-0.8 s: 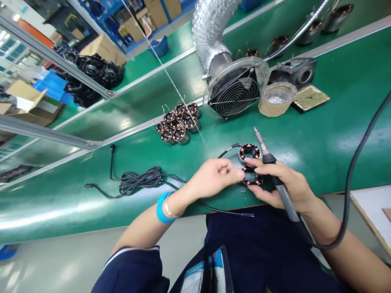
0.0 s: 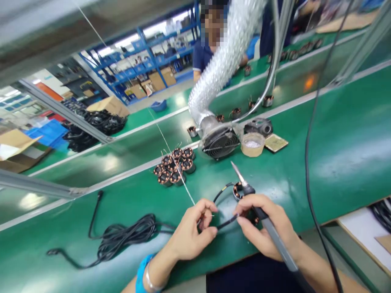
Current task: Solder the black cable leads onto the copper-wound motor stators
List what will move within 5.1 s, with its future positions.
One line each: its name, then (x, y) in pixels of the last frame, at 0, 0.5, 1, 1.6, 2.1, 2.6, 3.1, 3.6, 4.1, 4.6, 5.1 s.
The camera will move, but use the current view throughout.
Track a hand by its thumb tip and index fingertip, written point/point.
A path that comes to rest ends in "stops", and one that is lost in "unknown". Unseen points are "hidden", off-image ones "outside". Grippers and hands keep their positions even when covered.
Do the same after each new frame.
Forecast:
soldering iron: (264, 218) (251, 219) (288, 210) (264, 215) (250, 217) (242, 214) (254, 211) (253, 212) (256, 211) (289, 223) (290, 222)
coiled black power cable: (129, 236) (135, 229) (132, 232) (132, 232) (130, 232) (128, 234) (131, 232) stops
copper-wound motor stator: (252, 216) (244, 216) (246, 210) (247, 212) (241, 212) (242, 210) (244, 208) (243, 210) (242, 213) (247, 212) (247, 212)
thin solder wire: (168, 148) (156, 166) (169, 143) (174, 150) (168, 144) (166, 137) (158, 149) (167, 146) (168, 147) (173, 152) (173, 153)
left hand: (218, 227)/(218, 217) (202, 204)/(211, 204) (242, 250)/(237, 242) (224, 217)/(228, 222) (216, 196)/(219, 207) (231, 210)/(235, 215) (233, 209)/(228, 219) (233, 209)/(227, 218) (231, 202)/(225, 214) (231, 205)/(228, 216) (231, 205)/(229, 217)
right hand: (242, 219)/(239, 207) (237, 222)/(229, 212) (256, 205)/(257, 195) (242, 215)/(240, 202) (227, 211)/(233, 192) (228, 208)/(218, 199) (238, 208)/(229, 200) (238, 208)/(229, 206) (243, 206)/(232, 205) (270, 218)/(260, 207) (267, 218)/(259, 209)

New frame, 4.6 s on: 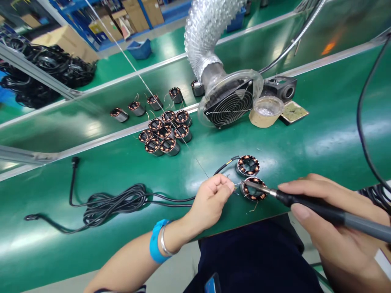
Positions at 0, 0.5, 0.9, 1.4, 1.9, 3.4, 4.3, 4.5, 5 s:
soldering iron: (324, 211) (322, 209) (318, 219) (324, 225) hidden (269, 200) (330, 222) (327, 229) (338, 239)
left hand: (237, 181)/(230, 192) (237, 181)/(231, 192) (237, 181)/(231, 192) (237, 181)/(231, 192) (237, 182)/(231, 193) (234, 182)/(231, 195) (235, 186)/(232, 199) stops
right hand: (291, 201)/(282, 189) (285, 199)/(278, 190) (284, 206)/(274, 199) (299, 213)/(287, 203) unknown

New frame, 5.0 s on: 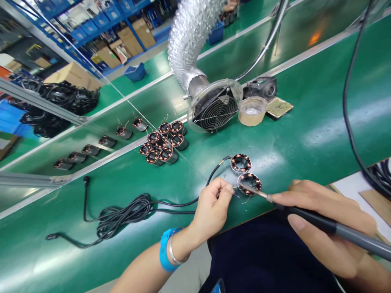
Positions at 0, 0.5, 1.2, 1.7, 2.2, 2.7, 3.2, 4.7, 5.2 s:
soldering iron: (315, 219) (315, 220) (270, 198) (268, 210) (278, 205) (272, 197) (313, 219) (319, 227) (329, 193)
left hand: (230, 185)/(230, 197) (230, 185)/(230, 197) (229, 185)/(228, 202) (233, 189)/(232, 200) (238, 187)/(231, 200) (235, 182)/(231, 195) (234, 183)/(229, 197) (233, 186)/(228, 199) (233, 186)/(229, 199)
right hand: (291, 211)/(273, 202) (289, 210)/(272, 201) (247, 191)/(239, 184) (248, 198)/(238, 195) (250, 200)/(248, 192) (247, 189)/(245, 185) (289, 208)/(273, 198) (296, 214)/(279, 202) (304, 183)/(299, 170)

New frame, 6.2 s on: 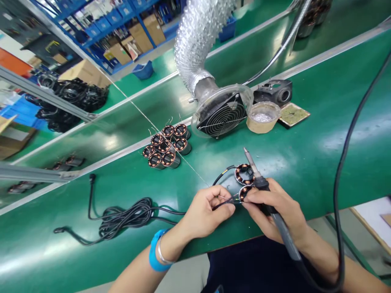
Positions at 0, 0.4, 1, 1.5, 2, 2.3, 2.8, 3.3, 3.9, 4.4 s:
soldering iron: (270, 205) (274, 205) (270, 205) (263, 202) (256, 207) (266, 209) (255, 178) (174, 166) (154, 97) (152, 87)
coiled black power cable: (126, 218) (130, 215) (127, 216) (121, 219) (111, 225) (111, 227) (133, 217) (127, 162) (123, 123) (81, 146)
copper-wound motor stator: (244, 174) (244, 174) (244, 174) (244, 174) (244, 174) (245, 174) (243, 163) (186, 156) (171, 101) (175, 97)
copper-wound motor stator: (247, 195) (248, 196) (249, 199) (249, 198) (245, 203) (255, 195) (260, 181) (207, 165) (179, 104) (183, 103)
left hand: (240, 207)/(228, 206) (239, 202)/(231, 205) (236, 201)/(238, 205) (230, 199)/(233, 206) (234, 233)/(245, 206) (171, 206)/(185, 197) (123, 231)/(127, 210) unknown
right hand: (249, 201)/(248, 201) (250, 202)/(251, 200) (247, 202)/(245, 197) (244, 198)/(236, 192) (244, 194)/(238, 197) (245, 197)/(244, 192) (256, 177)/(238, 173) (182, 167)/(162, 168) (150, 103)/(151, 96) (149, 98)/(151, 90)

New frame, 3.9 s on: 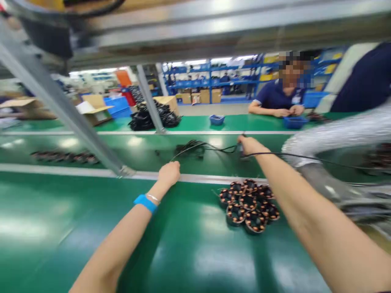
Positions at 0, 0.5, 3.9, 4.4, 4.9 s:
soldering iron: (242, 147) (245, 141) outside stops
coiled black power cable: (191, 149) (141, 153) stops
copper-wound motor stator: (242, 152) (247, 150) (198, 149) (198, 149) hidden
copper-wound motor stator: (245, 156) (248, 157) (191, 152) (191, 152) hidden
left hand: (175, 166)/(175, 166) (164, 161)/(166, 160) outside unknown

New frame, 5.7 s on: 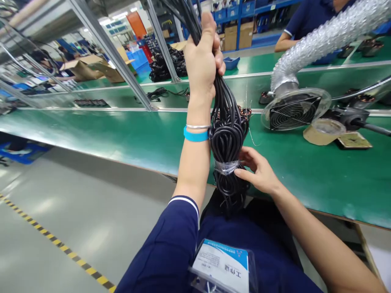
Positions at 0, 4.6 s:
clear plastic wrap: (226, 167) (279, 177)
right hand: (233, 170)/(234, 153) (278, 167)/(273, 164)

